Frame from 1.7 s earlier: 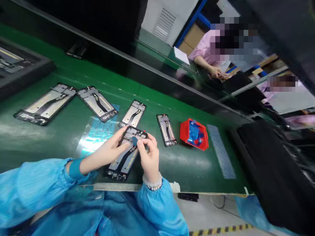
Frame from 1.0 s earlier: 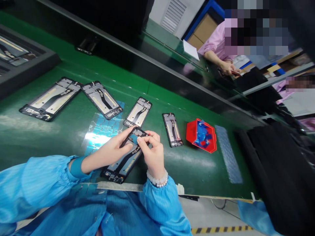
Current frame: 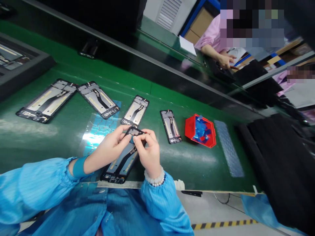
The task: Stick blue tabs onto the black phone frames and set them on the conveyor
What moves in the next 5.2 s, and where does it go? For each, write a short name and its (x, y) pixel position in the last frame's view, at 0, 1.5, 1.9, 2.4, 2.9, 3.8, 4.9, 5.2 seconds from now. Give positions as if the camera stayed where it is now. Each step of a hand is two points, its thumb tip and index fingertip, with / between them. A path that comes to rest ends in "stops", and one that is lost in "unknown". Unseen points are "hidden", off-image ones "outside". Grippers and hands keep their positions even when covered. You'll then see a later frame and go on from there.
black phone frame: (124, 156) (126, 159) (126, 160) (123, 161) (121, 158) (125, 157) (138, 150) (239, 166)
left hand: (131, 135)/(133, 129) (129, 142)/(135, 120) (129, 146)/(135, 122) (129, 144)/(131, 122) (127, 146)/(131, 124) (128, 146)/(130, 123) (131, 132)/(128, 128) unknown
right hand: (135, 138)/(133, 142) (135, 138)/(143, 131) (136, 138)/(144, 130) (137, 142)/(130, 137) (139, 144)/(128, 139) (134, 139)/(133, 141) (149, 159)/(147, 150) (237, 174)/(228, 164)

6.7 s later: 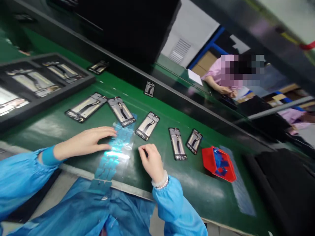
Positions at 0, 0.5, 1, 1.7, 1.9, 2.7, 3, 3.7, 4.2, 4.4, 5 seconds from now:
black phone frame: (177, 144) (177, 144) (177, 144) (177, 144) (177, 144) (177, 144) (177, 144) (138, 158) (138, 160) stops
small blue tab: hidden hidden hidden (122, 149) (120, 152) (140, 145) (147, 146) (161, 149) (147, 143) stops
clear sheet of blue tabs: (116, 152) (115, 151) (114, 151) (115, 152) (116, 153) (116, 161) (123, 143) stops
left hand: (114, 147)/(118, 137) (116, 156)/(121, 145) (116, 153)/(120, 148) (118, 158)/(121, 149) (121, 156)/(121, 154) (139, 142)/(139, 144) (146, 137)/(144, 127) (146, 142)/(146, 134) (145, 145)/(149, 138) stops
right hand: (142, 147)/(140, 151) (122, 149)/(121, 147) (120, 151)/(120, 148) (127, 151)/(125, 151) (121, 155)/(120, 152) (142, 148)/(141, 148) (166, 142)/(168, 141) (163, 153)/(161, 153) (152, 143)/(149, 146) stops

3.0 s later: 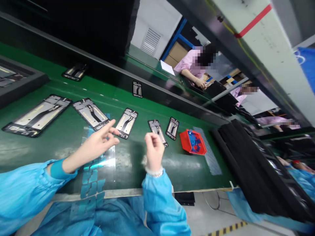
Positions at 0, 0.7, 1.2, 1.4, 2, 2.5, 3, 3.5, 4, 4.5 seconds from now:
black phone frame: (157, 132) (121, 159) (122, 161) (122, 161) (121, 162) (121, 163) stops
small blue tab: (124, 146) (141, 145) (125, 142) (125, 142) (124, 143) (124, 144) stops
left hand: (121, 138)/(120, 127) (124, 142)/(124, 133) (124, 145)/(127, 136) (124, 145)/(126, 136) (124, 146)/(127, 138) (123, 141)/(125, 141) (124, 143)/(126, 139) (124, 143)/(125, 139) (123, 143)/(124, 139) (122, 144)/(123, 139)
right hand: (144, 137)/(146, 135) (142, 148)/(141, 149) (130, 141)/(128, 145) (130, 141)/(128, 145) (129, 141)/(128, 145) (128, 142)/(127, 146) stops

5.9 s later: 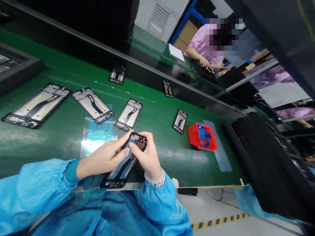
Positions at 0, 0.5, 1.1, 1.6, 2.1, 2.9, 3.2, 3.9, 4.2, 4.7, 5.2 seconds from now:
black phone frame: (124, 161) (126, 159) (121, 160) (120, 160) (112, 168) (118, 165) (117, 166) (112, 169) (108, 170) (109, 171) (106, 172)
left hand: (126, 148)/(131, 130) (126, 145)/(130, 128) (125, 145)/(129, 129) (125, 145)/(130, 128) (123, 148)/(129, 130) (123, 148)/(126, 127) (121, 149)/(126, 128) (122, 149)/(126, 129) (121, 149)/(127, 131) stops

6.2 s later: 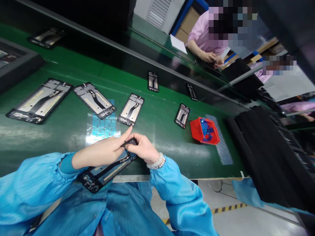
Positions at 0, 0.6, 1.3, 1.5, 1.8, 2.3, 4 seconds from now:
black phone frame: (109, 166) (109, 169) (118, 162) (121, 159) (125, 152) (120, 148) (167, 112)
small blue tab: (128, 149) (128, 151) (139, 144) (143, 142) (148, 139) (211, 132) hidden
right hand: (126, 147)/(125, 142) (127, 147)/(126, 142) (129, 141)/(128, 145) (134, 139)/(133, 142) (155, 143)/(151, 144) (213, 135)/(212, 131) unknown

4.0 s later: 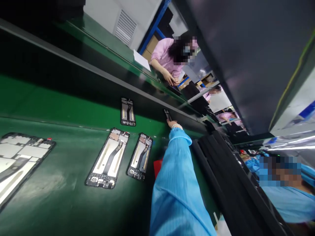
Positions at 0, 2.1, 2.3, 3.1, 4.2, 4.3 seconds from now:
black phone frame: (128, 111) (128, 111) (128, 111) (139, 110) outside outside

